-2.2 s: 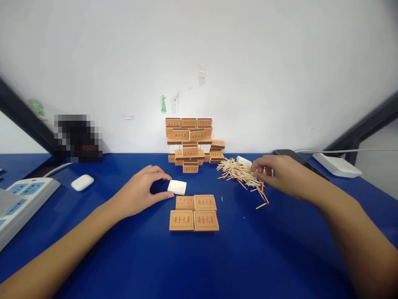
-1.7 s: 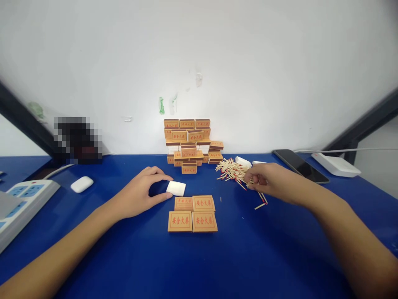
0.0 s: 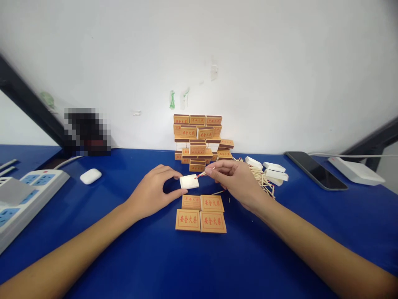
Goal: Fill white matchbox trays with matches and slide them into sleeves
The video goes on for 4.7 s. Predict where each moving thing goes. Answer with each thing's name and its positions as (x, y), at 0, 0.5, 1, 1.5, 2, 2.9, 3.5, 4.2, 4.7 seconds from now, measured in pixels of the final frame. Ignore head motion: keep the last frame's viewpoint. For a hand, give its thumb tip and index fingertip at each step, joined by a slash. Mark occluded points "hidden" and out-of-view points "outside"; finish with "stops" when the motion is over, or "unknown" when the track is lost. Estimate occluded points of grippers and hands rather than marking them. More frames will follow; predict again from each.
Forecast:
small bunch of red-tipped matches: (201, 174) (193, 180) (196, 179) (194, 183) (193, 185) hidden hidden hidden hidden
red-tipped wooden match: (218, 193) (218, 193) (218, 193) hidden hidden (217, 192) (201, 178) hidden hidden
left hand: (186, 190)/(184, 181) (187, 189)/(186, 174) (188, 189)/(187, 172) (190, 192)/(189, 175) (190, 193)/(190, 174) (186, 190)/(185, 178) (191, 194)/(191, 179) (184, 185)/(183, 172) (185, 188)/(185, 178)
right hand: (205, 171)/(206, 173) (195, 175)/(196, 175) (200, 174)/(199, 176) (197, 178)/(197, 177) (200, 179)/(198, 180) (217, 188)/(217, 193) (209, 174)/(207, 175) (231, 168)/(229, 171) (235, 176)/(232, 178)

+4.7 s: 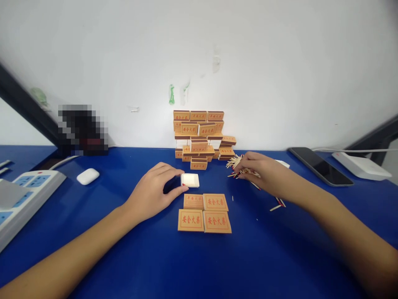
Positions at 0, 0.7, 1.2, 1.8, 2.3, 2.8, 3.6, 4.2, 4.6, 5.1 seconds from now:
white matchbox tray: (190, 180) (191, 181) (191, 182) (191, 181) (194, 178) (200, 184) (194, 178) (194, 178) (201, 185) (201, 185)
red-tipped wooden match: hidden hidden hidden (239, 174) (222, 170) (201, 187) hidden hidden hidden hidden
red-tipped wooden match: hidden hidden hidden hidden hidden hidden (234, 173) (230, 168) (211, 178) (201, 189)
left hand: (187, 187)/(187, 176) (187, 188)/(188, 177) (187, 188)/(187, 177) (187, 188)/(187, 177) (190, 187)/(190, 174) (196, 193)/(198, 177) (189, 187)/(188, 173) (190, 188)/(189, 174) (195, 194)/(196, 178) (197, 195)/(199, 178)
right hand: (239, 172)/(235, 175) (239, 169)/(237, 174) (238, 166)/(238, 169) (240, 172)/(241, 177) (225, 170)/(226, 173) (205, 185)/(201, 189) (239, 171)/(236, 176) (230, 169)/(225, 168) (220, 175)/(214, 176) (211, 184)/(208, 184)

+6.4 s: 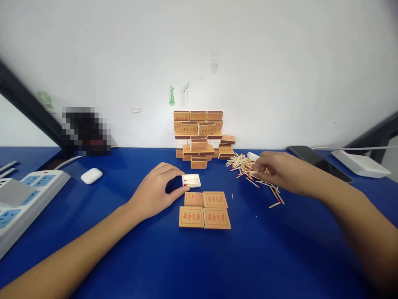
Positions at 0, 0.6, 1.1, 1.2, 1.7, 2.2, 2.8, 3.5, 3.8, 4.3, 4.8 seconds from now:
white matchbox tray: (192, 180) (197, 180) (205, 189) (206, 189) (202, 184) (203, 185) (204, 188) (206, 193) (207, 195) (199, 180) (192, 181)
small bunch of red-tipped matches: (255, 172) (211, 177) (209, 188) (209, 188) (206, 186) (205, 187) (205, 189) (207, 193) (208, 196) hidden hidden
left hand: (188, 187)/(187, 178) (193, 189)/(192, 176) (201, 199)/(201, 183) (201, 199)/(202, 184) (200, 195)/(200, 179) (199, 195)/(200, 178) (201, 199)/(201, 181) (203, 203)/(203, 185) (204, 206)/(205, 187) (195, 190)/(194, 176) (190, 186)/(189, 175)
right hand: (254, 172)/(262, 177) (220, 178)/(218, 182) (217, 188)/(219, 194) (217, 189)/(219, 195) (221, 186)/(216, 185) (221, 185)/(220, 192) (217, 187)/(211, 186) (213, 189)/(212, 194) (213, 193)/(211, 197) (243, 168)/(245, 173) (248, 181)/(259, 186)

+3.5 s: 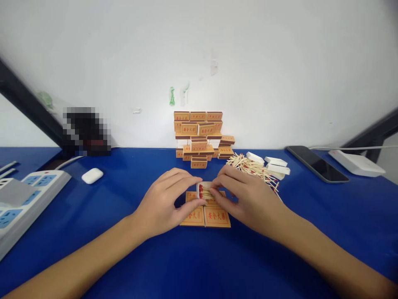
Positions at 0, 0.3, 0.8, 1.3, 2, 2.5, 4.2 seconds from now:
white matchbox tray: (207, 191) (208, 193) (200, 179) (193, 180) (206, 187) (205, 184) (200, 182)
red-tipped wooden match: hidden hidden hidden (247, 178) (227, 182) (205, 185) hidden
left hand: (204, 202)/(204, 183) (205, 204)/(207, 185) (196, 188)/(195, 175) (191, 185)/(189, 174) (203, 198)/(204, 180) (203, 195)/(203, 177) (196, 190)/(196, 175)
right hand: (214, 188)/(213, 192) (214, 191)/(212, 196) (243, 167)/(245, 172) (247, 180)/(258, 184) (228, 183)/(218, 182) (213, 182)/(208, 183) unknown

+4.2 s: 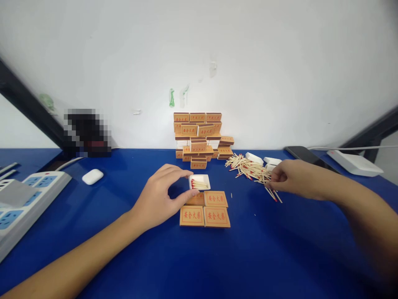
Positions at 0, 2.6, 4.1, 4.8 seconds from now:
red-tipped wooden match: hidden hidden (278, 178) (271, 190)

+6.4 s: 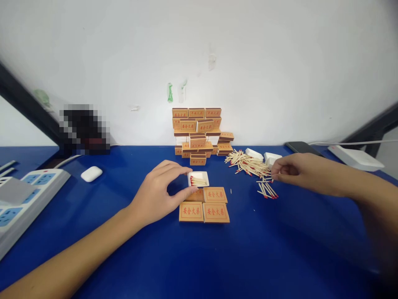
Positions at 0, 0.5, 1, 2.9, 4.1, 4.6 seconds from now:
red-tipped wooden match: hidden hidden hidden hidden (274, 178) (281, 184)
right hand: (274, 180)/(277, 182) (267, 185)/(270, 186) (272, 190)/(280, 190) (274, 191)/(282, 191) (275, 181)/(290, 186) (286, 185)/(295, 187)

